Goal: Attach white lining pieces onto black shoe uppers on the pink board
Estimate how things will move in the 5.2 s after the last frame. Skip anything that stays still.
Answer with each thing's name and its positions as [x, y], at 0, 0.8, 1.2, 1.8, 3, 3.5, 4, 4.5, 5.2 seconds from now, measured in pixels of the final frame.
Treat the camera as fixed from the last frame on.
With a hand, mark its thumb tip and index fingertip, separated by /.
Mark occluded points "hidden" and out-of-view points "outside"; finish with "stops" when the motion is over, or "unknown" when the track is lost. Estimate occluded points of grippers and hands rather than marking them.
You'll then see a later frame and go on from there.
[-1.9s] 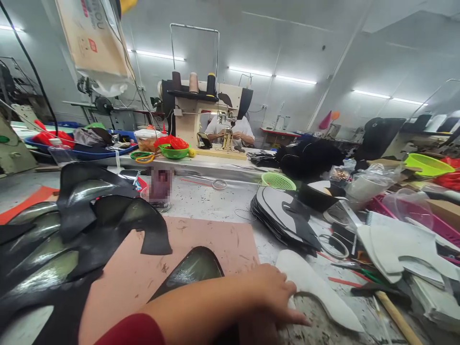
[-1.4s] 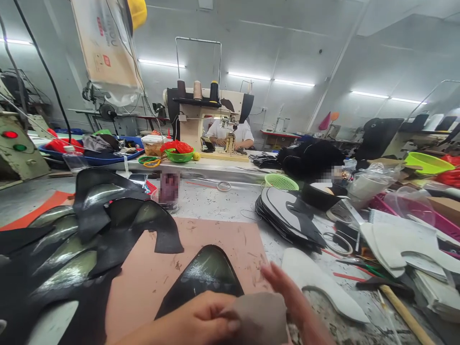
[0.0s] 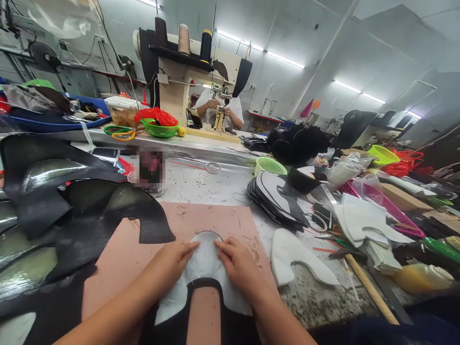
white lining piece: [206, 259] [223, 259] [226, 257] [209, 259] [210, 254] [208, 243] [219, 261] [231, 278] [241, 275]
black shoe upper: [206, 283] [206, 283] [206, 283] [206, 283] hidden [193, 270] [204, 260] [210, 268] [216, 272]
left hand: [190, 251]/[200, 243] [219, 262]/[229, 246] [224, 272]/[236, 256] [164, 202]/[176, 199] unknown
right hand: [221, 254]/[210, 244] [249, 294]/[244, 297] [253, 303]/[244, 300] [257, 301]/[244, 292] [172, 296]/[175, 305] [213, 245]/[214, 245] [227, 252]/[229, 249] [244, 249]/[242, 245] [208, 253]/[215, 252]

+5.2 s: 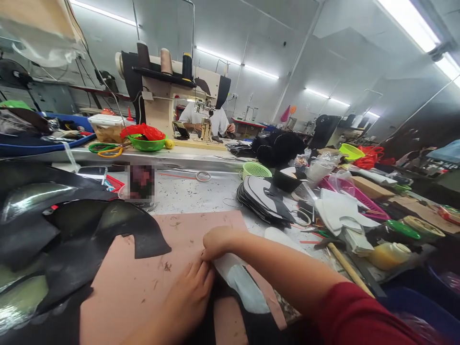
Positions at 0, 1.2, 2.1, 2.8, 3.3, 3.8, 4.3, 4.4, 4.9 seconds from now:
white lining piece: [237, 276] outside [296, 253] [280, 238] [282, 235] [289, 235] [297, 264] [300, 267] [301, 255]
black shoe upper: [214, 278] [215, 252] [208, 247] stops
left hand: [200, 283]/[215, 267] [217, 248]/[221, 249] [283, 264]/[280, 258] [271, 238]/[268, 227] [270, 232]/[264, 227] unknown
right hand: [205, 260]/[211, 258] outside [309, 249]/[315, 259] [296, 259]/[283, 247] [288, 260]/[283, 258] [280, 259]/[275, 260] [313, 271]/[308, 272] [317, 276]/[311, 275] [313, 273]/[305, 268]

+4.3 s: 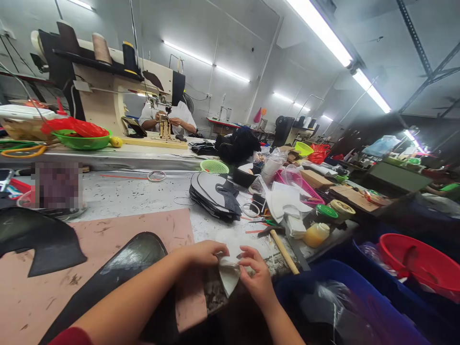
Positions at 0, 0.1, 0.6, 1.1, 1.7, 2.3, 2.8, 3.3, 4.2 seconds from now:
white lining piece: [230, 261] [232, 263] [235, 251] [234, 261] [234, 254] [239, 246] [235, 243] [237, 242] [237, 238]
left hand: [214, 260]/[228, 259] [215, 265]/[230, 262] [221, 262]/[227, 262] [226, 260]/[225, 265] [225, 261]/[226, 264] [219, 266]/[233, 249] [227, 240]/[225, 231] [222, 244]/[230, 239] [213, 247]/[225, 234]
right hand: [241, 266]/[236, 268] [244, 270]/[239, 270] [240, 268]/[235, 263] [243, 266]/[234, 263] [238, 258]/[233, 258] [246, 271]/[236, 271] [261, 268]/[256, 261] [251, 241]/[255, 242] [255, 239]/[257, 234]

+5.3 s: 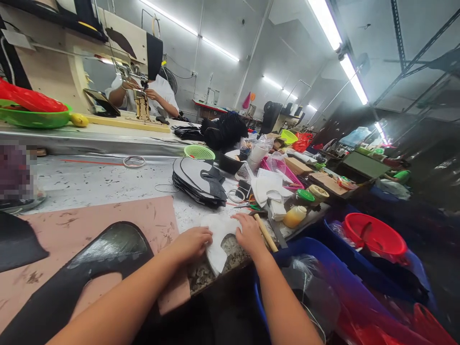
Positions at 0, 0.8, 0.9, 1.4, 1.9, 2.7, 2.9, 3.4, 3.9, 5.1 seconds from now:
white lining piece: [221, 229] [219, 236] [219, 233] [220, 234] [219, 230] [220, 233] [219, 230] [226, 251] [223, 234] hidden
stack of white linings: [222, 231] [222, 231] [222, 231] [222, 231] [222, 231] [222, 231] [220, 232] [226, 254] [223, 236] [209, 244]
left hand: [203, 245]/[211, 249] [209, 242]/[211, 246] [210, 240]/[212, 245] [210, 239]/[209, 251] [206, 254]/[210, 248] [198, 257]/[217, 250] [197, 260]/[217, 251] [209, 286]/[224, 271] [212, 235]/[214, 226] [215, 243]/[211, 227]
right hand: [237, 232]/[229, 221] [231, 247]/[228, 243] [233, 253]/[229, 249] [226, 257]/[215, 249] [219, 247]/[210, 249] [221, 269]/[219, 263] [210, 277]/[213, 247] [237, 289]/[222, 277] [252, 234]/[247, 228] [215, 227]/[212, 226]

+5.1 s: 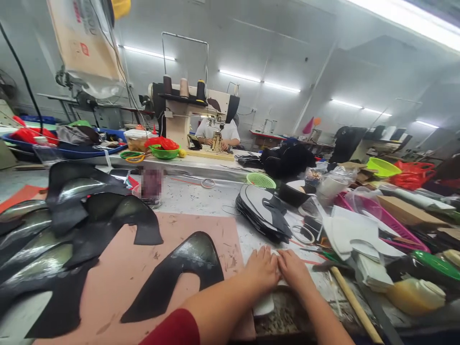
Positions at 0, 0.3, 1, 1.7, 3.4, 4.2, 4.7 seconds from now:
left hand: [281, 275]/[275, 254] [281, 275]/[277, 249] [282, 275]/[278, 251] [280, 272]/[279, 254] outside [147, 203]/[146, 194] [153, 176]/[151, 166]
right hand: [280, 256]/[275, 254] [282, 257]/[278, 256] [277, 258]/[272, 250] [281, 256]/[275, 250] [263, 281]/[256, 269] unknown

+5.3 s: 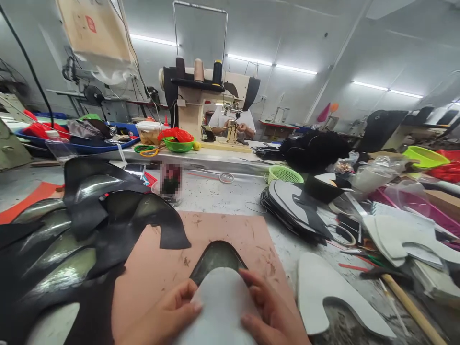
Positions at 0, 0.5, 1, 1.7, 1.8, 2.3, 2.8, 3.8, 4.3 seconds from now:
white lining piece: [221, 309] [220, 273] [222, 275] [270, 305] [272, 302] [235, 303] [222, 272] stops
left hand: [205, 304]/[197, 305] [204, 267]/[213, 257] [206, 269]/[215, 259] [243, 315]/[242, 291] [231, 275]/[223, 288] [224, 288]/[234, 279] [209, 260]/[216, 248] [211, 259]/[219, 253] [210, 258]/[217, 252]
right hand: [246, 313]/[237, 275] [233, 265]/[222, 256] [236, 268]/[225, 260] [287, 327]/[267, 298] [268, 291]/[254, 270] [252, 287]/[235, 276] [234, 262]/[221, 250] [237, 262]/[223, 251] [237, 261]/[224, 253]

